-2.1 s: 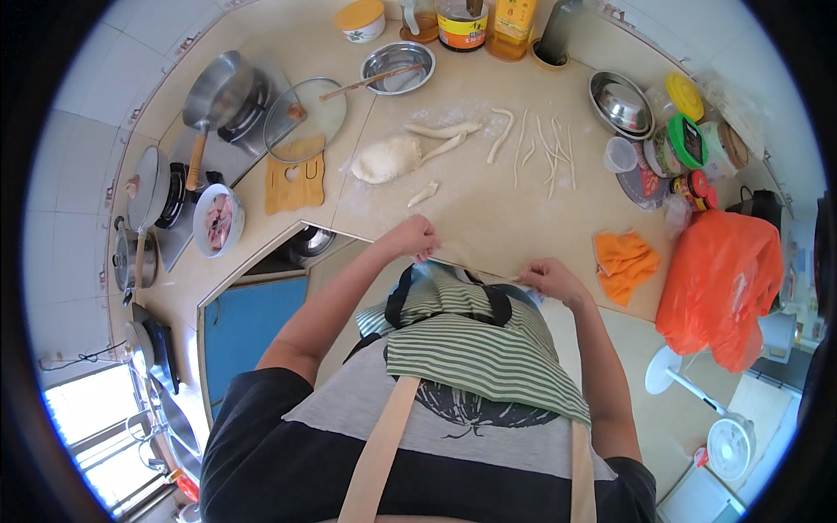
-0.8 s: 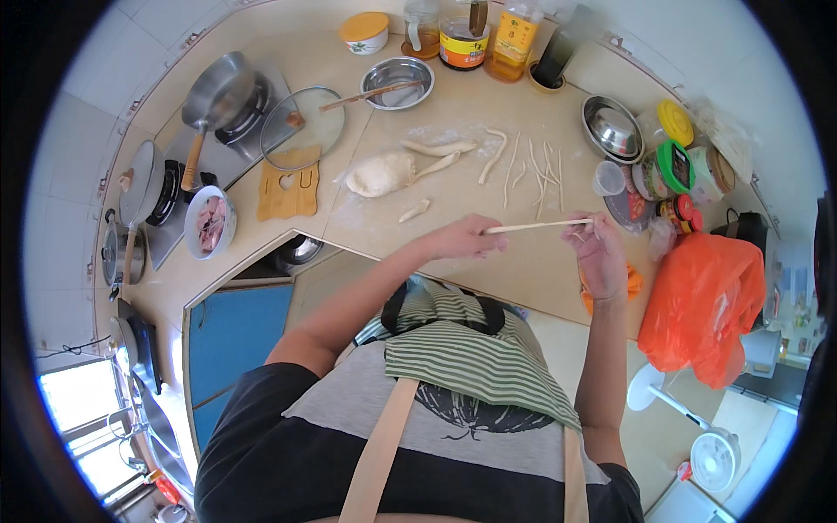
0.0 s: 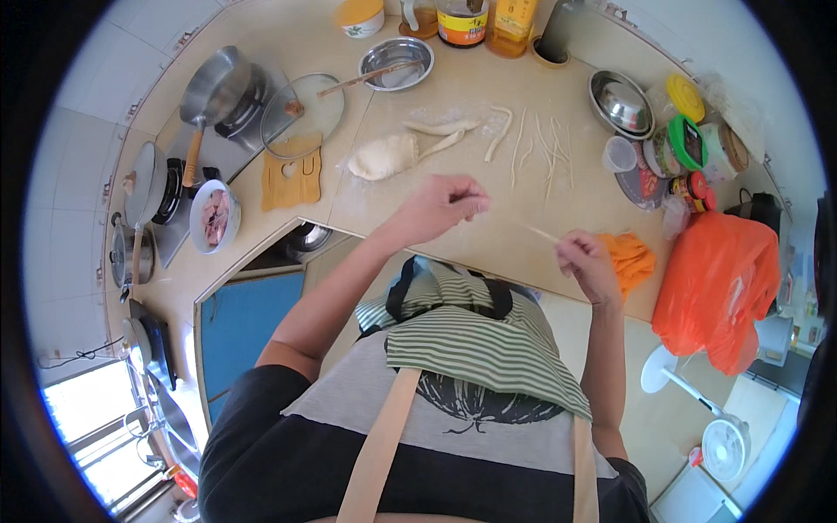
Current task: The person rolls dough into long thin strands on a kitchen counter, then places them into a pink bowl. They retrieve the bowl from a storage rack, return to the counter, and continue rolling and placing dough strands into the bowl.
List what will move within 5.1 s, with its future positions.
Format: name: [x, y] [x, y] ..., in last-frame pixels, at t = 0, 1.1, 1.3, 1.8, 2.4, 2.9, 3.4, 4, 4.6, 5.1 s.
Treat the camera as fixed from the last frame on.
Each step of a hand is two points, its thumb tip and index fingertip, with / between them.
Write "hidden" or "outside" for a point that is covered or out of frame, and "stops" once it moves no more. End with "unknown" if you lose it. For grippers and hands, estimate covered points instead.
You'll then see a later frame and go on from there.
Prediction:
long thin dough strand: [526, 226] [453, 220] [457, 237] [474, 244] [511, 211] [497, 215] [502, 199] [491, 220] [507, 216] [508, 213]
left hand: [475, 207]/[472, 207] [448, 215]/[444, 222] [460, 226]/[454, 231] [474, 246]/[470, 247] [469, 198]/[466, 198] [479, 204]/[474, 202] [476, 214]/[474, 217] [470, 226]/[463, 213] [466, 199]/[464, 199] [477, 214]/[474, 214]
right hand: [558, 244]/[554, 251] [563, 198]/[563, 203] [561, 144]/[562, 148] [534, 177]/[529, 175] [549, 223]/[545, 224] [527, 229]/[528, 233] [521, 238]/[518, 242] [522, 237]/[521, 236] [555, 234]/[554, 230] [527, 241]/[524, 239]

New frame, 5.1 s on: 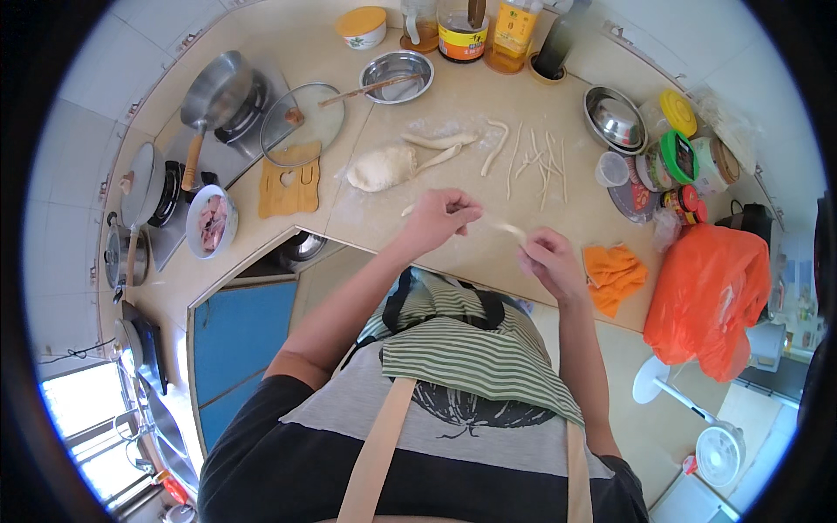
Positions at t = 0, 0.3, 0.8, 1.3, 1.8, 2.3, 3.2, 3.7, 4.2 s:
long thin dough strand: [504, 226] [487, 236] [505, 238] [494, 228] [488, 243] [493, 245] [508, 245] [511, 239] [507, 246]
left hand: [473, 227]/[470, 226] [467, 235]/[464, 235] [488, 250]/[494, 231] [488, 264]/[493, 229] [474, 257]/[480, 221] [479, 254]/[479, 212] [508, 264]/[506, 221] [496, 259]/[492, 218] [481, 258]/[478, 217]
right hand: [521, 254]/[518, 252] [516, 262]/[516, 263] [520, 249]/[518, 250] [485, 260]/[500, 228] [493, 264]/[506, 231] [505, 278]/[518, 247] [510, 270]/[523, 239] [525, 266]/[539, 236] [532, 275]/[546, 246]

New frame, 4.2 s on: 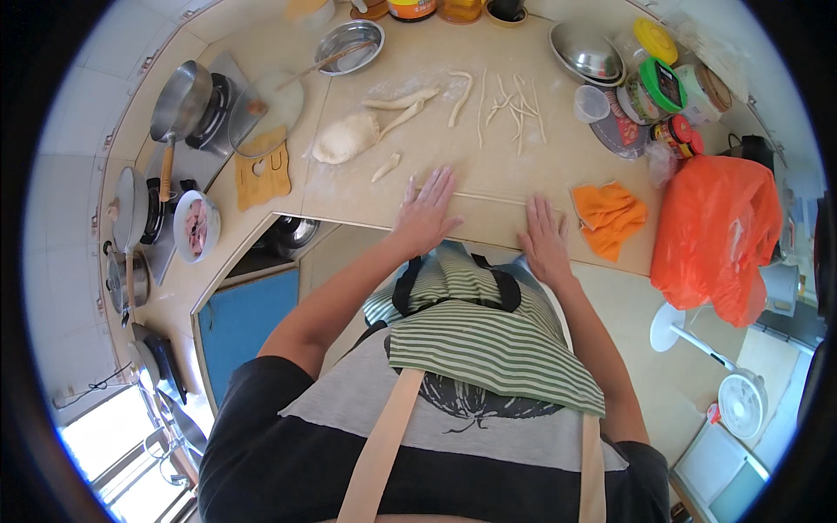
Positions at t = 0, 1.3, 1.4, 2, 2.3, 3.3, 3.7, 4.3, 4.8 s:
long thin dough strand: [489, 197] [485, 199] [486, 190] [476, 206] [478, 207] [466, 199] [467, 198] [462, 191] [451, 195]
left hand: [463, 214]/[454, 171] [433, 215]/[426, 174] [433, 208]/[426, 167] [404, 202]/[406, 193] [419, 208]/[416, 200] [459, 224]/[456, 187] [451, 222]/[448, 186] [427, 209]/[414, 172] [380, 211]/[384, 198]

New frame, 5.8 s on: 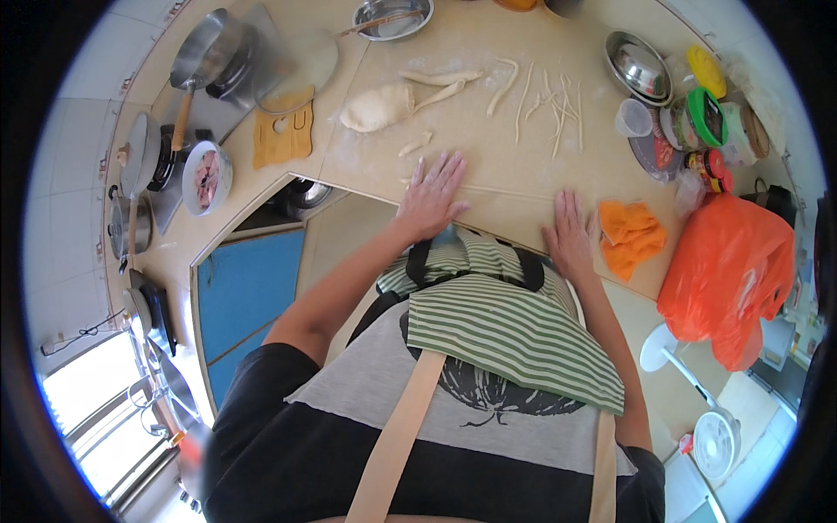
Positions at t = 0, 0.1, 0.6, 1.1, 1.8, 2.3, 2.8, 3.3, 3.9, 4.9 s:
long thin dough strand: [504, 192] [506, 180] [499, 185] [495, 191] [503, 188] [498, 186] [496, 189] [499, 190] [506, 181] [533, 144]
left hand: [466, 201]/[463, 158] [464, 193]/[459, 149] [451, 192]/[444, 148] [438, 194]/[431, 152] [498, 209]/[498, 166] [490, 207]/[487, 163] [459, 202]/[455, 160] [497, 197]/[499, 185] [502, 184]/[497, 182] [551, 87]/[558, 91]

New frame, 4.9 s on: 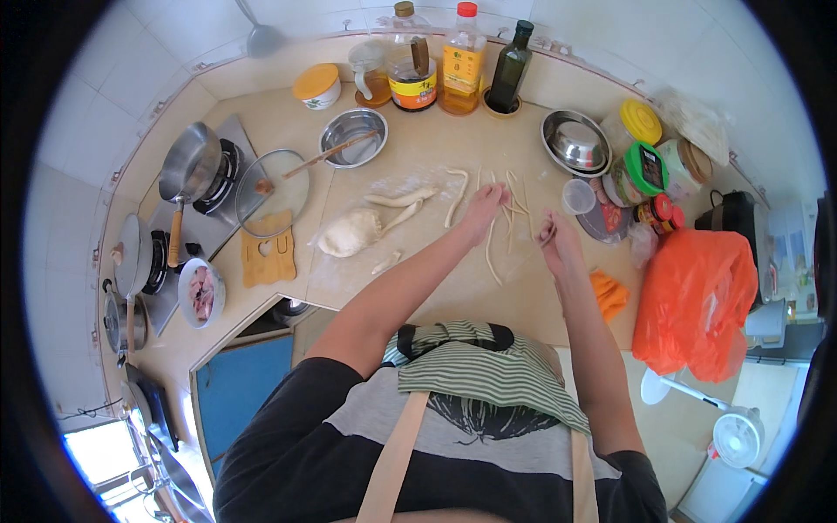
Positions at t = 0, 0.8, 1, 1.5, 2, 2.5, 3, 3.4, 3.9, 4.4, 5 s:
small short dough piece: [387, 263] [388, 263] [422, 274] [449, 295] [412, 258] hidden hidden hidden hidden hidden hidden
left hand: [498, 187]/[506, 188] [388, 271]/[384, 260] [423, 271]/[421, 264] [440, 283]/[443, 282] [425, 284]/[427, 266] [498, 391]/[499, 385] [595, 389]/[590, 388] [668, 480]/[665, 477] [638, 465]/[636, 464] [669, 508]/[665, 505] outside
right hand: [555, 212]/[543, 211] [476, 280]/[472, 270] [440, 276]/[434, 260] [454, 304]/[454, 298] [524, 398]/[527, 393] [548, 501]/[539, 489] [545, 515]/[535, 511] [530, 518]/[523, 515] outside outside outside

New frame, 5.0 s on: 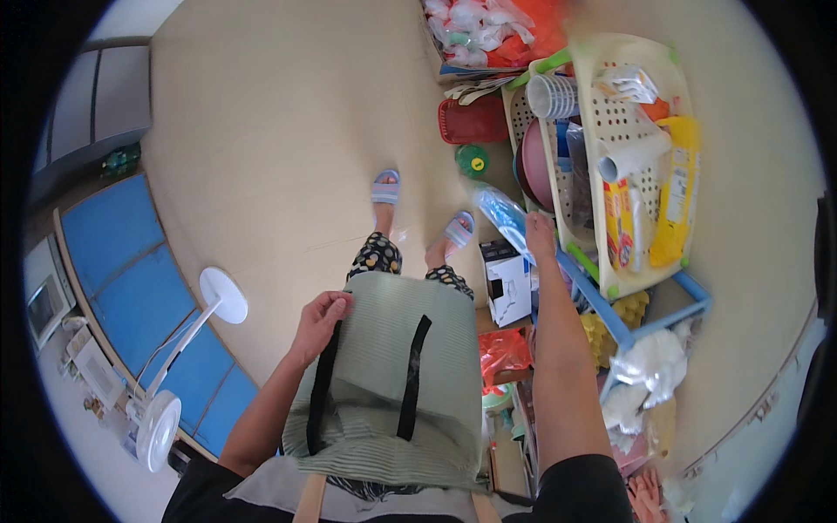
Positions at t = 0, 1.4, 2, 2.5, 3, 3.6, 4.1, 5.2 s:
green plastic bottle with yellow cap: [472, 161] [471, 160] [463, 168] [444, 183] [443, 183] [422, 191] [422, 191] [431, 198]
pink plastic basin: [536, 163] [565, 167] [554, 169] [531, 174] [522, 174] [513, 159] [478, 146] [415, 125]
clear plastic bag with blue handle: [505, 217] [438, 215] stops
left hand: [342, 300]/[351, 299] [488, 175]/[484, 158] [469, 189]/[473, 177] [448, 206]/[450, 192] [448, 206]/[449, 196] [427, 215]/[427, 201] [430, 217]/[427, 203] [440, 226]/[441, 207]
right hand: [527, 214]/[529, 217] [544, 202]/[540, 201] [523, 199]/[528, 188] [486, 201]/[487, 196] [476, 202]/[477, 197] [458, 178]/[459, 176] [448, 190]/[456, 183] [442, 172]/[462, 162]

